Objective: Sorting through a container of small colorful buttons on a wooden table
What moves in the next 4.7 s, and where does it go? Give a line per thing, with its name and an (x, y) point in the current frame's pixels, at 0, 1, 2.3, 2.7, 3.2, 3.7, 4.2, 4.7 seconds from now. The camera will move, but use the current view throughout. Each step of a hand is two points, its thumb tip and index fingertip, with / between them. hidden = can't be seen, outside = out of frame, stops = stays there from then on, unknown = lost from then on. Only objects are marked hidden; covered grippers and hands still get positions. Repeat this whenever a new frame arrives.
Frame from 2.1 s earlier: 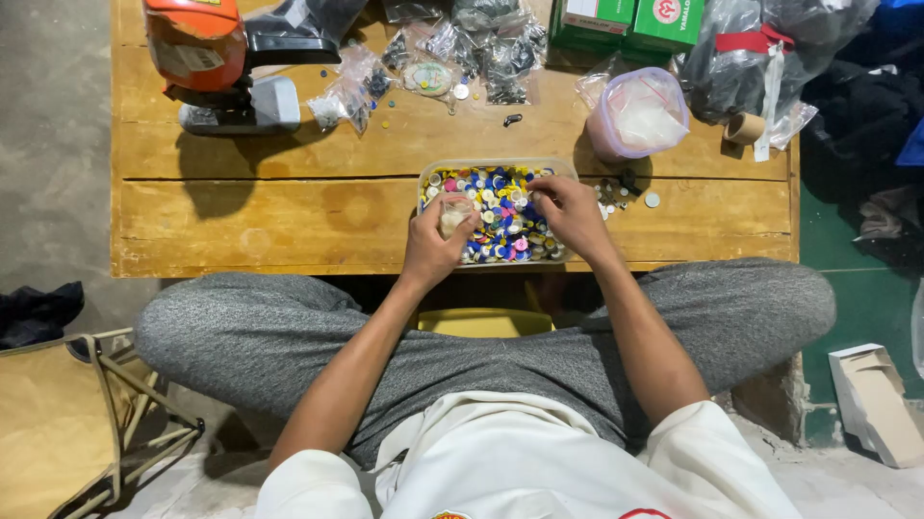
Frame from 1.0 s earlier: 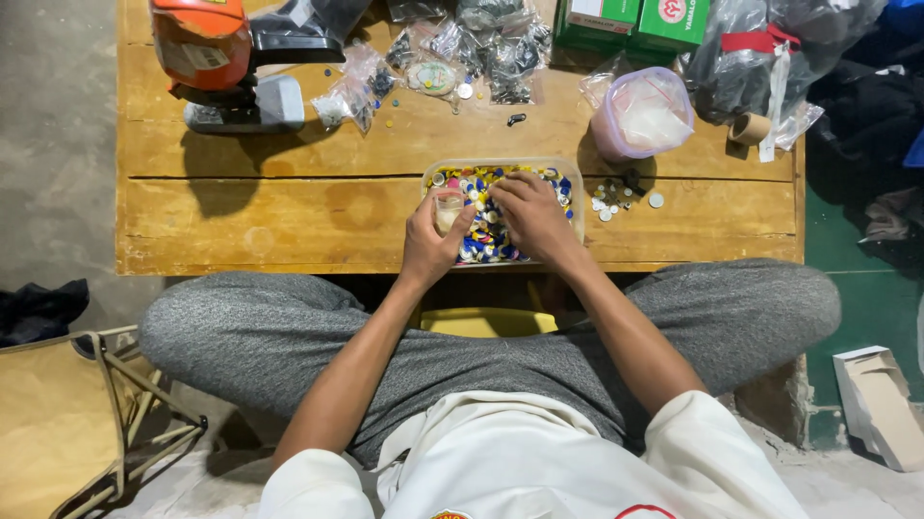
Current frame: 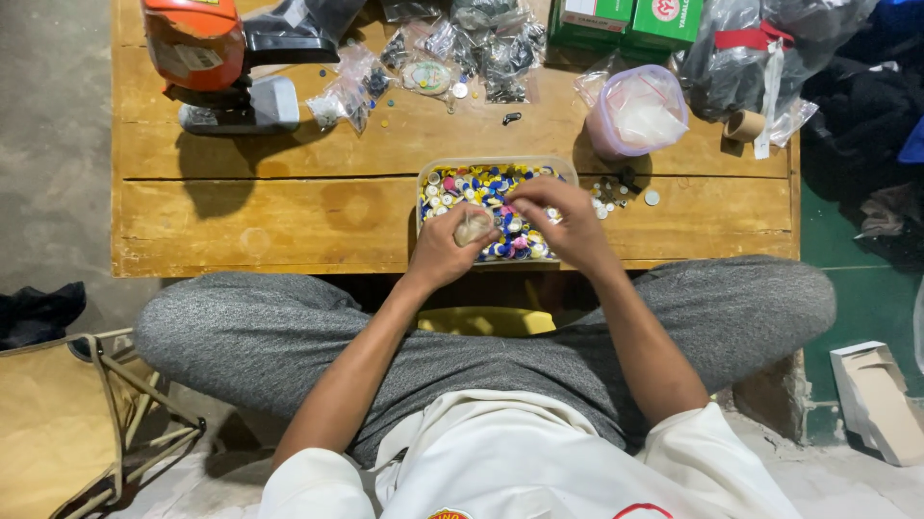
left hand: (498, 237)/(487, 221) (505, 245)/(493, 215) (498, 258)/(499, 230) (506, 244)/(498, 210) (498, 237)/(485, 214) stops
right hand: (516, 204)/(505, 196) (535, 220)/(532, 209) (508, 224)/(498, 211) (522, 227)/(518, 196) (520, 226)/(515, 212) (521, 219)/(517, 209) (533, 205)/(521, 189) (531, 210)/(522, 194)

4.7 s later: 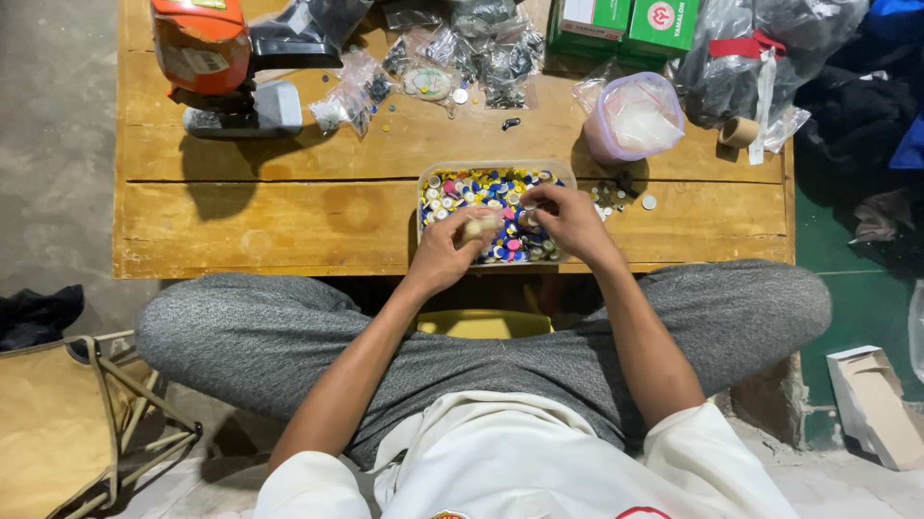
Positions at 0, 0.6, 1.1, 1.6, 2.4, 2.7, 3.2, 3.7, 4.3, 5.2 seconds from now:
small clear plastic bag of cream buttons: (481, 225) (481, 228) (473, 221) (465, 219) (438, 198) (442, 202) (453, 209) (480, 234) (478, 220) (469, 218)
left hand: (492, 241)/(492, 213) (501, 244)/(492, 213) (488, 235)/(486, 205) (488, 230)/(471, 205) (457, 201)/(447, 197) (458, 204)/(451, 193) (472, 212)/(462, 193) (501, 249)/(497, 224) (495, 238)/(483, 205) (486, 225)/(476, 201)
right hand: (531, 213)/(522, 197) (521, 214)/(518, 196) (534, 190)/(526, 180) (542, 199)/(528, 188) (516, 211)/(507, 196) (484, 228)/(479, 215) (505, 214)/(501, 207) (501, 222)/(495, 212) (519, 199)/(511, 191) (513, 225)/(509, 211)

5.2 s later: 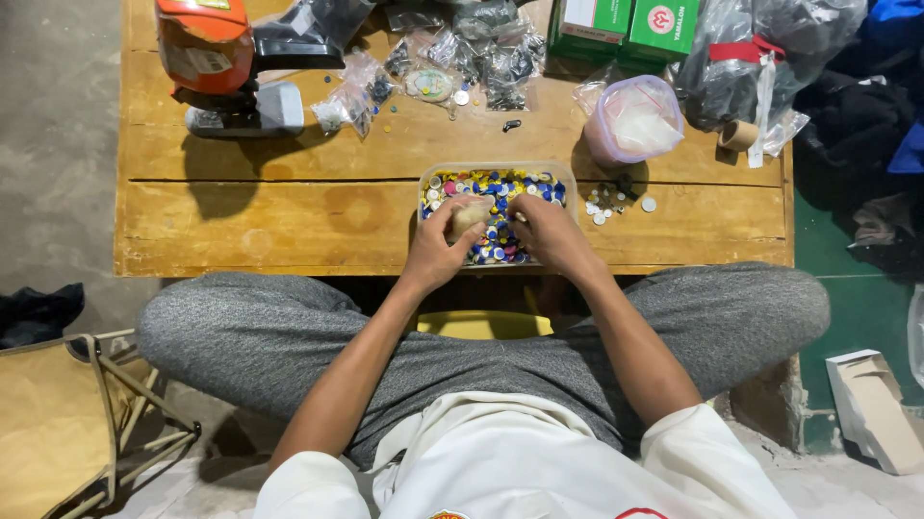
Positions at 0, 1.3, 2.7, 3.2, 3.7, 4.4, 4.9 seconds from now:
small clear plastic bag of cream buttons: (469, 218) (469, 227) (466, 216) (461, 213) (444, 202) (452, 208) (480, 232)
left hand: (486, 226)/(476, 201) (495, 237)/(483, 213) (488, 229)/(470, 202) (480, 223)/(470, 203) (460, 200)/(459, 191) (475, 208)/(458, 187) (490, 248)/(489, 223)
right hand: (513, 225)/(509, 212) (520, 220)/(510, 216) (524, 191)/(522, 176) (534, 199)/(523, 175) (508, 209)/(496, 192) (479, 228)/(477, 223) (498, 218)/(497, 204)

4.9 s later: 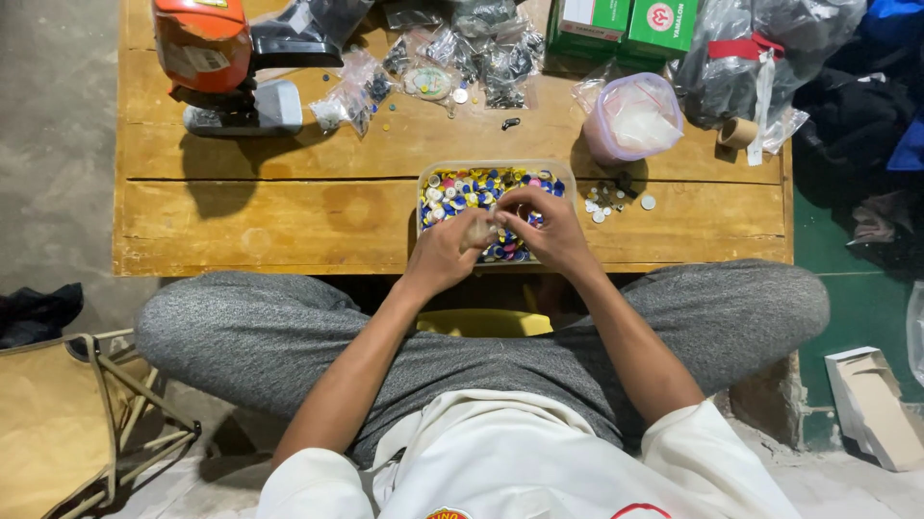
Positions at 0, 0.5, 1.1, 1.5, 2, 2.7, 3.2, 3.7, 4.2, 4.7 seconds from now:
small clear plastic bag of cream buttons: (479, 231) (476, 220) (473, 213) stops
left hand: (489, 247)/(488, 222) (493, 238)/(483, 201) (495, 236)/(477, 209) (481, 224)/(467, 193) (485, 232)/(486, 206) (488, 233)/(482, 212) (489, 233)/(483, 215) (487, 232)/(480, 213) (491, 235)/(484, 214) (489, 229)/(479, 197)
right hand: (497, 217)/(495, 203) (514, 208)/(508, 197) (507, 238)/(500, 215) (509, 225)/(501, 207) (507, 223)/(497, 205) (507, 223)/(497, 205) (507, 226)/(502, 208) (512, 219)/(500, 200) stops

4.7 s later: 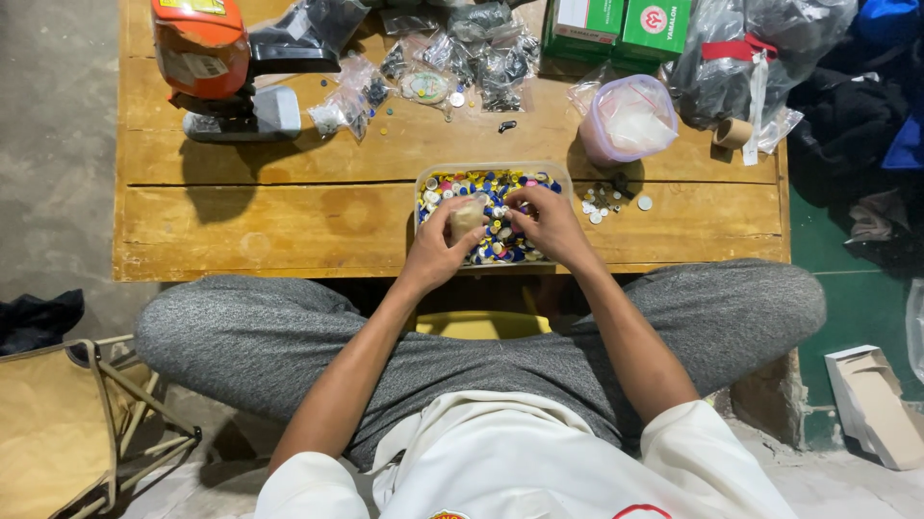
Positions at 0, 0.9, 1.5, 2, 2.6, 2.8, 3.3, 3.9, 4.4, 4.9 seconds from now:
left hand: (487, 229)/(477, 199) (479, 233)/(469, 222) (482, 218)/(457, 210) (478, 222)/(467, 209) (483, 229)/(477, 220) (482, 227)/(472, 222) (485, 230)/(470, 212) stops

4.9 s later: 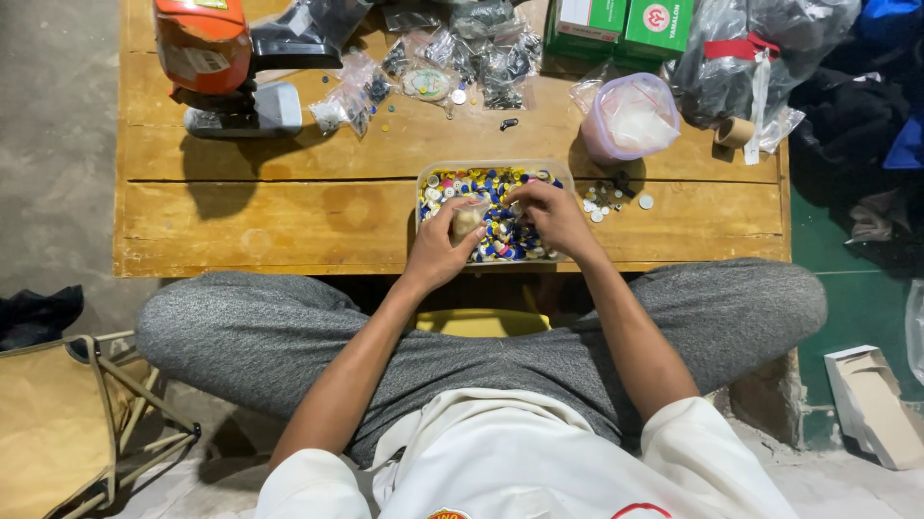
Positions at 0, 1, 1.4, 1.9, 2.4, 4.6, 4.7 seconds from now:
left hand: (484, 231)/(477, 205) (487, 225)/(483, 214) (493, 235)/(490, 219) (492, 247)/(489, 226) (493, 237)/(487, 223) stops
right hand: (522, 208)/(504, 201) (512, 206)/(502, 196) (500, 209)/(493, 195) (494, 219)/(484, 214) (609, 319)/(595, 309) (830, 423)/(761, 395) (520, 275)/(486, 246)

